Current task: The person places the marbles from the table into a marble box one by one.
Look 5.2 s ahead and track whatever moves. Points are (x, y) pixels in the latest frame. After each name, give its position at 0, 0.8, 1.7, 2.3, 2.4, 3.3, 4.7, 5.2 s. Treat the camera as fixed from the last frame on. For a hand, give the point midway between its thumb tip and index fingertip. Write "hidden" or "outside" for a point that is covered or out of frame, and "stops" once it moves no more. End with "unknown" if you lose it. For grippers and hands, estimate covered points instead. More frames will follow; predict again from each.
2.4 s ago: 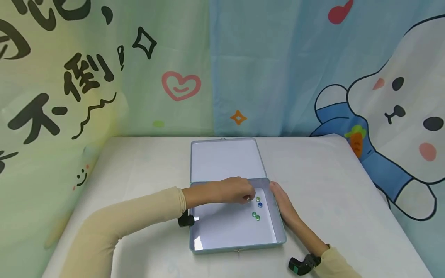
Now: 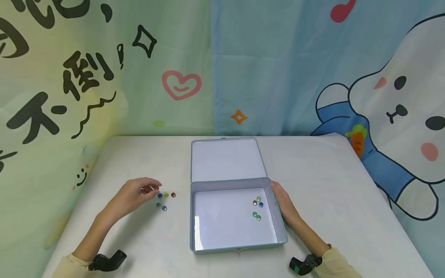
pale teal marble: hidden hidden hidden (183, 187) (192, 189) hidden (250, 205) (250, 205)
left hand: (167, 189) (162, 194) (163, 191) (190, 190) (198, 190) (256, 200) (208, 179) (164, 203)

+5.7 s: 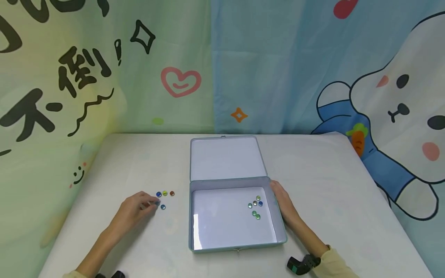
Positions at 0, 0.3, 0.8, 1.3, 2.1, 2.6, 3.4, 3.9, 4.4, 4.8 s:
light blue marble: (157, 203) (157, 203) (155, 198) (178, 185) (247, 191) hidden hidden (248, 199) stops
left hand: (165, 202) (165, 204) (163, 199) (186, 188) (252, 191) (257, 198) (256, 198) (255, 186) (196, 175) (167, 189)

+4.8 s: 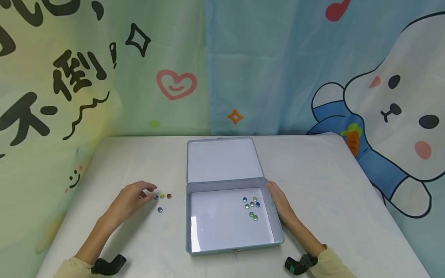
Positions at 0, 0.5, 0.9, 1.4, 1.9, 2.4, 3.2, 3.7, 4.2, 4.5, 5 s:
dark blue marble: (156, 197) (155, 196) (155, 196) (155, 196) (165, 188) (205, 182) hidden hidden hidden (248, 201) (248, 201)
left hand: (164, 191) (164, 197) (163, 197) (163, 197) (171, 188) (211, 184) (258, 197) (256, 195) (253, 194) (226, 175) (169, 193)

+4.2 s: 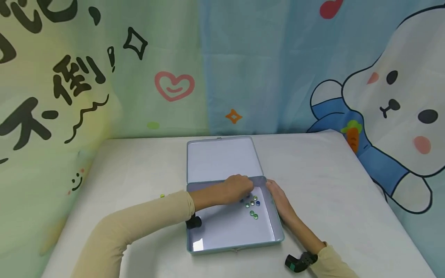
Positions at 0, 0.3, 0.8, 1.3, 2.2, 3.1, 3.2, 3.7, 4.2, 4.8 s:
light blue marble: (161, 210) (161, 210) (161, 210) (161, 209) (162, 210) (214, 184) (223, 183) (249, 189) hidden hidden
left hand: (253, 193) (225, 174) (169, 193) (170, 209) (170, 209) (220, 186) (228, 185) (253, 191) (257, 193) (257, 195)

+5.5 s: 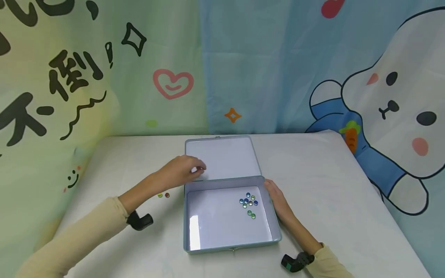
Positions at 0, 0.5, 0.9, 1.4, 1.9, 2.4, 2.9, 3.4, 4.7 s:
yellow marble: (160, 195) (160, 195) (159, 195) (161, 186) (182, 186) (217, 186) (241, 194) hidden (241, 196)
left hand: (210, 172) (167, 193) (168, 195) (169, 187) (188, 188) (222, 189) (247, 195) (247, 193) (212, 171)

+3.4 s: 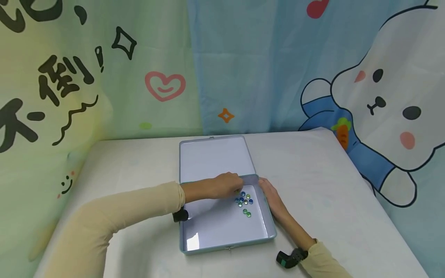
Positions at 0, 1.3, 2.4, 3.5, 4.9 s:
reddish amber marble: (162, 197) (162, 197) (163, 196) (207, 188) hidden
left hand: (241, 192) (206, 171) (173, 197) (213, 189) (261, 190)

